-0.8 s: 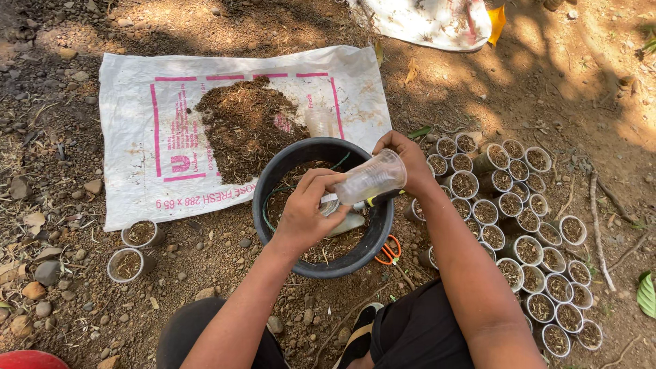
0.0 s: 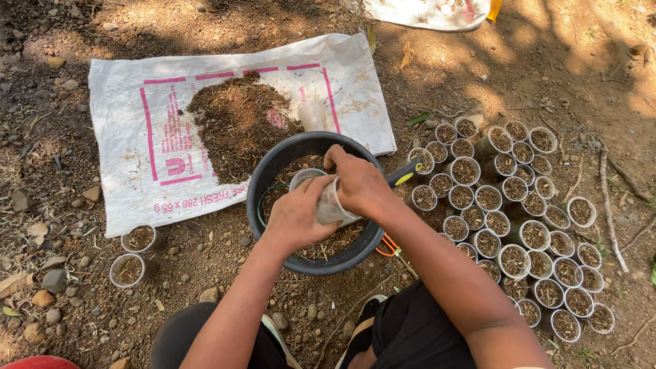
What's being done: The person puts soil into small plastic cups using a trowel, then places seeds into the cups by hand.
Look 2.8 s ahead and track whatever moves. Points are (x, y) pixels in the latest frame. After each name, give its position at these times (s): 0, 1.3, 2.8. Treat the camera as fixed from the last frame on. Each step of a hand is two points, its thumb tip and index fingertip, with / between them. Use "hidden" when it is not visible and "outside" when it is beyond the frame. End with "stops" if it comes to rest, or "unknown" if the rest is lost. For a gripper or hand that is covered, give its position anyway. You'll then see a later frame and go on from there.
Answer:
empty clear plastic cup: (333, 202) (285, 161) (283, 161)
clear plastic cup with dark red seeds: (308, 182) (327, 177) (329, 177)
trowel with black and yellow handle: (390, 182) (390, 182) (343, 217)
left hand: (337, 223)/(331, 178) (301, 180)/(274, 148) (299, 183)/(274, 154)
right hand: (324, 186)/(332, 163) (342, 175)/(339, 167) (348, 219)/(339, 209)

